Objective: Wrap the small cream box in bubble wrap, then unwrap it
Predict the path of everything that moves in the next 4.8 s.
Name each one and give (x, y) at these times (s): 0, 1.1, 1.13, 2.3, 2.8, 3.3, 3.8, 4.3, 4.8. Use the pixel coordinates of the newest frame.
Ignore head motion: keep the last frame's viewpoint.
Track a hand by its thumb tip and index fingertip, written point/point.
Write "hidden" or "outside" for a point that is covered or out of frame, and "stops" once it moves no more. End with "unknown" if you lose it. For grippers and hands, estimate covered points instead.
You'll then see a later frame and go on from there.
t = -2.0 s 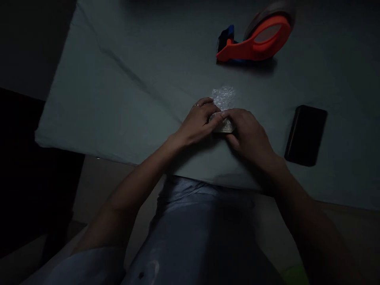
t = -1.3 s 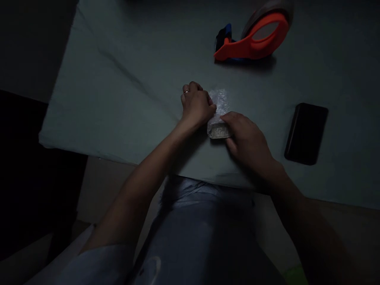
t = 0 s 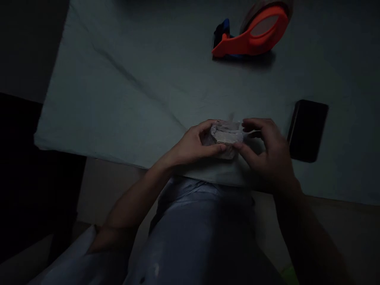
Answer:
small cream box with red logo: (225, 139) (216, 139) (217, 139) (210, 145) (222, 150) (220, 126) (220, 144) (218, 135) (218, 134)
clear bubble wrap sheet: (226, 137) (217, 136) (219, 135) (213, 143) (222, 148) (223, 114) (220, 122) stops
left hand: (228, 148)/(230, 126) (221, 148)/(220, 132) (221, 147)/(222, 130) (219, 155)/(217, 136) (216, 159)/(223, 140) (220, 139)/(217, 107) (219, 152)/(216, 131) (209, 134)/(214, 119) (203, 136)/(212, 119)
right hand: (235, 142)/(243, 120) (231, 160)/(225, 158) (234, 158)/(229, 158) (225, 151)/(225, 139) (247, 136)/(242, 139) (246, 112)/(248, 101) (225, 146)/(230, 132) (248, 137)/(252, 111) (245, 139)/(234, 125)

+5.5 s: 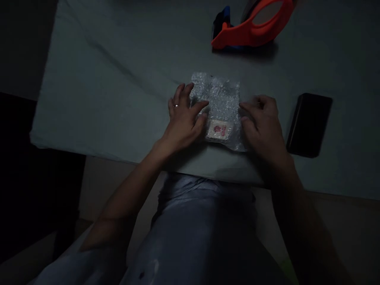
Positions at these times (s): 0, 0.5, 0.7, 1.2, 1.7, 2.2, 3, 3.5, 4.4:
small cream box with red logo: (219, 130) (219, 130) (219, 130) (219, 130) (218, 130) (273, 136) (221, 130) stops
clear bubble wrap sheet: (218, 111) (223, 114) (224, 113) (220, 127) (219, 123) (216, 123) (221, 123) (221, 118) (224, 106)
left hand: (209, 118)/(209, 104) (204, 114)/(201, 111) (201, 129)/(196, 137) (208, 166)/(210, 162) (223, 177)/(238, 169) (223, 172)/(233, 164) (230, 174)/(240, 164) (203, 160)/(212, 151) (208, 123)/(200, 125)
right hand: (243, 120)/(238, 106) (246, 114)/(244, 111) (253, 129)/(245, 140) (242, 165)/(245, 162) (224, 140)/(221, 130) (272, 148)/(281, 140) (226, 138)/(224, 134) (237, 167)/(240, 154) (220, 141)/(216, 126)

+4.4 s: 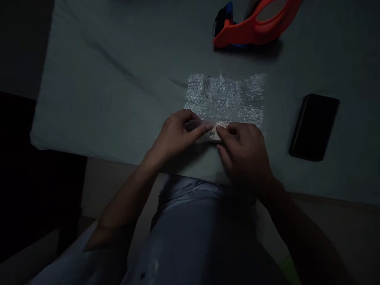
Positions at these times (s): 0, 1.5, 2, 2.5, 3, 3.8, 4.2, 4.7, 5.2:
small cream box with red logo: (218, 131) (224, 134) (226, 134) (225, 134) (225, 136) (223, 138) (222, 134) (220, 129) (219, 125)
clear bubble wrap sheet: (224, 108) (234, 115) (232, 113) (237, 113) (223, 110) (223, 111) (223, 102) (224, 105) (221, 105)
left hand: (208, 126)/(199, 127) (216, 120)/(227, 102) (221, 140)/(225, 139) (225, 141)/(226, 141) (222, 141)/(227, 134) (219, 136)/(221, 137) (219, 125)/(230, 110) (217, 123)/(223, 115) (215, 101)/(211, 109)
right hand: (220, 144)/(216, 128) (220, 155)/(220, 129) (225, 154)/(227, 136) (244, 140)/(261, 122) (228, 145)/(230, 120) (229, 146)/(225, 132) (228, 143)/(221, 128) (227, 145)/(220, 131) (230, 127)/(217, 115)

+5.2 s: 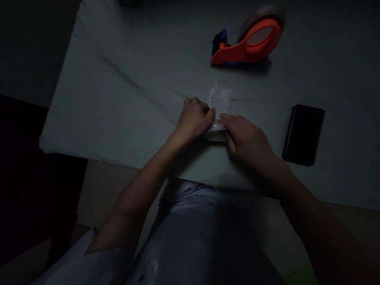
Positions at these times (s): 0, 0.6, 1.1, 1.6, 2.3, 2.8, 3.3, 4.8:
small cream box with red logo: (217, 131) (217, 125) (222, 125) (217, 125) (218, 126) (217, 125) (217, 124) (228, 124)
clear bubble wrap sheet: (219, 113) (220, 111) (223, 115) (216, 123) (218, 124) (219, 122) (219, 123) (227, 122)
left hand: (214, 110)/(210, 117) (216, 104)/(217, 103) (221, 115)/(225, 113) (221, 133)/(227, 113) (217, 138)/(223, 114) (222, 138)/(224, 112) (217, 134)/(224, 113) (225, 134)/(232, 110)
right hand: (227, 133)/(215, 122) (225, 117)/(219, 113) (234, 112)/(237, 95) (226, 125)/(220, 127) (225, 146)/(215, 136) (231, 146)/(216, 133) (233, 146)/(221, 135) (239, 112)/(232, 113)

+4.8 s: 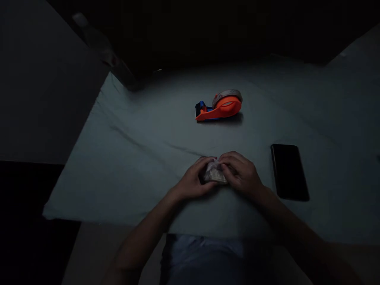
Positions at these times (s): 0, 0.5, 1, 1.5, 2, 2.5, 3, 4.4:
small cream box with red logo: (216, 175) (213, 173) (213, 176) (213, 175) (213, 165) stops
clear bubble wrap sheet: (215, 172) (216, 169) (219, 160) (214, 160) (215, 153) (214, 155) (213, 154) (213, 159)
left hand: (216, 182)/(218, 159) (217, 180)/(212, 153) (213, 182)/(215, 167) (213, 179)/(211, 168) (198, 167)/(200, 156) (192, 170)/(201, 159) (195, 172)/(198, 148) (200, 179)/(195, 189)
right hand: (223, 164)/(218, 165) (227, 155)/(226, 159) (219, 174)/(219, 155) (221, 170)/(219, 163) (231, 163)/(230, 148) (235, 163)/(226, 159) (227, 167)/(219, 157) (229, 182)/(232, 189)

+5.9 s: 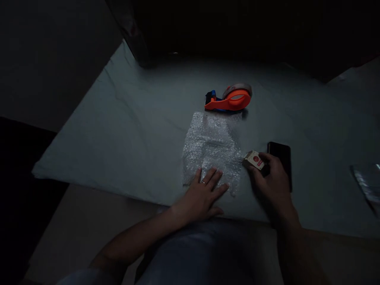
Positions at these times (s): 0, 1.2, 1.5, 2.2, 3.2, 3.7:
small cream box with red logo: (255, 162) (214, 165) (216, 158) (217, 156) (216, 152) (216, 152)
clear bubble wrap sheet: hidden (212, 147) (214, 147) (214, 139) (213, 147) (216, 139)
right hand: (252, 166)/(260, 154) (216, 171)/(213, 157) (215, 165)/(214, 150) (226, 163)/(227, 164) (223, 160)/(224, 143) (231, 161)/(232, 163)

